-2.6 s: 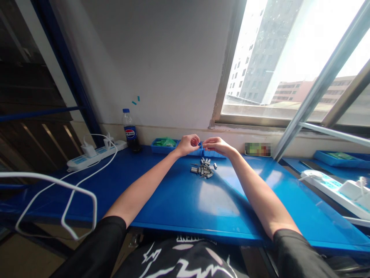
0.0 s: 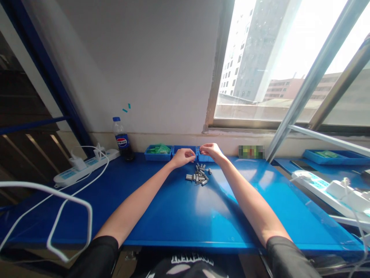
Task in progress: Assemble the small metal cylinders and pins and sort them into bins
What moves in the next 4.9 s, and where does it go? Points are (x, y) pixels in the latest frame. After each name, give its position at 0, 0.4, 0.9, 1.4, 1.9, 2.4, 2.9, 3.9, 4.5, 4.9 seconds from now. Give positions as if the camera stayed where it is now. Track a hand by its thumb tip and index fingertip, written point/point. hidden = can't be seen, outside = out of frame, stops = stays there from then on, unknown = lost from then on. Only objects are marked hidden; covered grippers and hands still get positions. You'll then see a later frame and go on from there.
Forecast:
small metal pin: hidden hidden hidden hidden hidden hidden (194, 173) (197, 162) hidden hidden
left hand: (196, 159)/(196, 158) (198, 167)/(202, 165) (195, 167)/(202, 166) (200, 173)/(201, 172) (202, 170)/(201, 171) (199, 166)/(197, 164) (194, 173)/(198, 174) (196, 164)/(196, 161) (189, 167)/(193, 167) (187, 167)/(187, 168)
right hand: (201, 149)/(200, 149) (206, 148)/(206, 147) (205, 143)/(205, 144) (210, 155)/(207, 156) (209, 154)/(206, 157) (201, 163)/(200, 164) (208, 156)/(209, 148) (199, 161)/(198, 160) (206, 158)/(205, 152) (207, 158)/(206, 153)

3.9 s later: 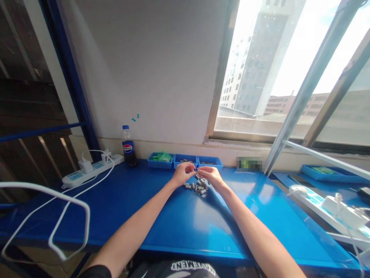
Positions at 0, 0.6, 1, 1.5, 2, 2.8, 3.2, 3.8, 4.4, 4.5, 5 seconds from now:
small metal pin: hidden hidden (186, 175) (194, 172) (195, 173) (190, 167) (193, 170) hidden hidden hidden hidden
small metal pin: hidden hidden hidden hidden hidden hidden hidden (189, 185) (193, 171) (195, 171) hidden
left hand: (195, 173)/(195, 170) (189, 176)/(192, 176) (186, 176)/(187, 176) (193, 172)/(192, 172) (195, 174)/(194, 171) (190, 170)/(189, 165) (193, 173)/(194, 166) (190, 186)/(189, 186) (194, 175)/(192, 171) (193, 179)/(192, 175) (187, 185)/(190, 182)
right hand: (199, 170)/(198, 170) (205, 167)/(205, 162) (206, 167)/(205, 163) (200, 170)/(199, 168) (201, 168)/(200, 166) (197, 169)/(196, 167) (194, 172)/(192, 170) (197, 170)/(197, 162) (194, 171)/(193, 171) (194, 171)/(194, 170) (198, 170)/(197, 163)

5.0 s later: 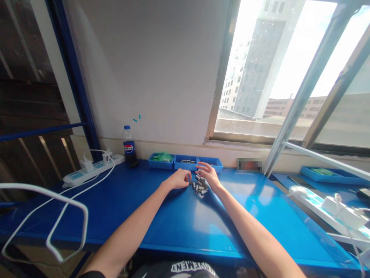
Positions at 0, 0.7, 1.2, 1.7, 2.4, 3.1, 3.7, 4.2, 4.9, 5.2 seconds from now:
small metal pin: (190, 182) (194, 171) hidden hidden hidden hidden hidden hidden hidden hidden
small metal pin: hidden hidden (191, 181) (197, 174) hidden hidden hidden hidden hidden hidden
small metal pin: hidden hidden hidden hidden hidden hidden hidden (197, 186) (193, 171) (195, 171)
left hand: (188, 184)/(191, 182) (193, 172)/(193, 170) (190, 183)/(190, 183) (197, 175)/(193, 172) (195, 182)/(195, 180) (189, 182)/(193, 178) (192, 177)/(190, 176) (198, 190)/(200, 186) (193, 173)/(191, 168) (192, 175)/(192, 171)
right hand: (198, 170)/(198, 163) (196, 171)/(195, 170) (208, 163)/(208, 160) (200, 168)/(199, 170) (206, 166)/(207, 160) (201, 171)/(199, 170) (195, 171)/(194, 170) (203, 169)/(202, 163) (196, 170)/(194, 169) (194, 171)/(194, 171)

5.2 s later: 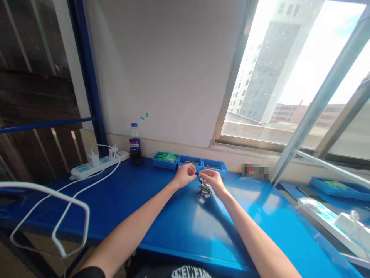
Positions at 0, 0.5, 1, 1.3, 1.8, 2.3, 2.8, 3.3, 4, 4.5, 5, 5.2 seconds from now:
small metal pin: hidden (202, 187) (198, 179) (198, 174) hidden hidden hidden hidden hidden hidden hidden hidden
small metal pin: hidden hidden hidden hidden hidden (201, 184) (199, 175) (206, 170) hidden hidden hidden hidden
small metal pin: hidden hidden hidden hidden hidden hidden hidden hidden (196, 186) (198, 173) hidden hidden
left hand: (196, 177)/(196, 173) (199, 190)/(202, 190) (198, 179)/(198, 179) (199, 175)/(197, 173) (202, 184)/(205, 186) (202, 185)/(202, 187) (200, 177)/(198, 174) (203, 183)/(201, 180) (197, 188)/(200, 184) (198, 173)/(196, 167) (197, 188)/(197, 184) (196, 189)/(195, 189)
right hand: (199, 173)/(199, 173) (203, 171)/(202, 164) (205, 171)/(203, 167) (201, 174)/(199, 174) (210, 169)/(211, 162) (209, 171)/(208, 166) (202, 175)/(200, 175) (208, 171)/(207, 166) (209, 171)/(209, 167) (202, 176)/(200, 172) (210, 170)/(211, 161) (211, 170)/(212, 162)

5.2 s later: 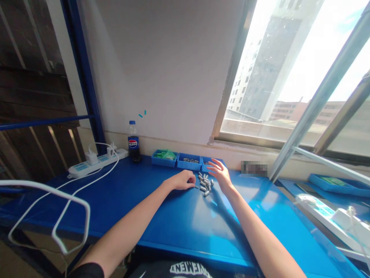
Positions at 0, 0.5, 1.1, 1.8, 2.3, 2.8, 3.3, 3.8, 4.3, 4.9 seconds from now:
small metal pin: (196, 187) (198, 173) hidden hidden hidden hidden hidden hidden hidden hidden
small metal pin: hidden hidden hidden (200, 182) (197, 175) (211, 168) hidden hidden hidden hidden
small metal pin: hidden hidden hidden hidden hidden hidden (194, 176) (201, 172) hidden hidden
left hand: (195, 187)/(194, 186) (197, 175)/(196, 171) (204, 187)/(208, 185) (200, 184)/(202, 185) (196, 176)/(200, 177) (196, 181)/(201, 181) (194, 178)/(195, 178) (200, 173)/(201, 175) (198, 182)/(197, 183) (198, 179)/(197, 180)
right hand: (210, 167)/(211, 159) (203, 172)/(200, 170) (212, 165)/(211, 161) (208, 189)/(203, 185) (203, 175)/(202, 175) (213, 166)/(213, 165) (209, 171)/(208, 169) (210, 171)/(207, 168) (211, 170)/(209, 164) (207, 172)/(205, 171)

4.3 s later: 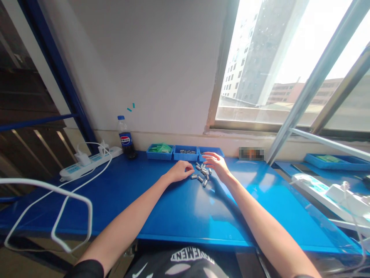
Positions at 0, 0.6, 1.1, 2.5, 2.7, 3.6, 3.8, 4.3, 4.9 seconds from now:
left hand: (195, 172)/(194, 173) (195, 169)/(195, 170) (196, 164)/(197, 164) (196, 172)/(195, 172) (195, 172)/(194, 173) (196, 169)/(203, 165) (196, 171)/(204, 167) (193, 167)/(193, 167) (195, 165)/(194, 161)
right hand: (207, 159)/(205, 153) (203, 162)/(202, 161) (201, 162)/(200, 161) (203, 160)/(202, 158) (203, 160)/(202, 159) (208, 158)/(208, 155) (205, 164)/(206, 165) (196, 167)/(195, 167) (195, 163)/(194, 164)

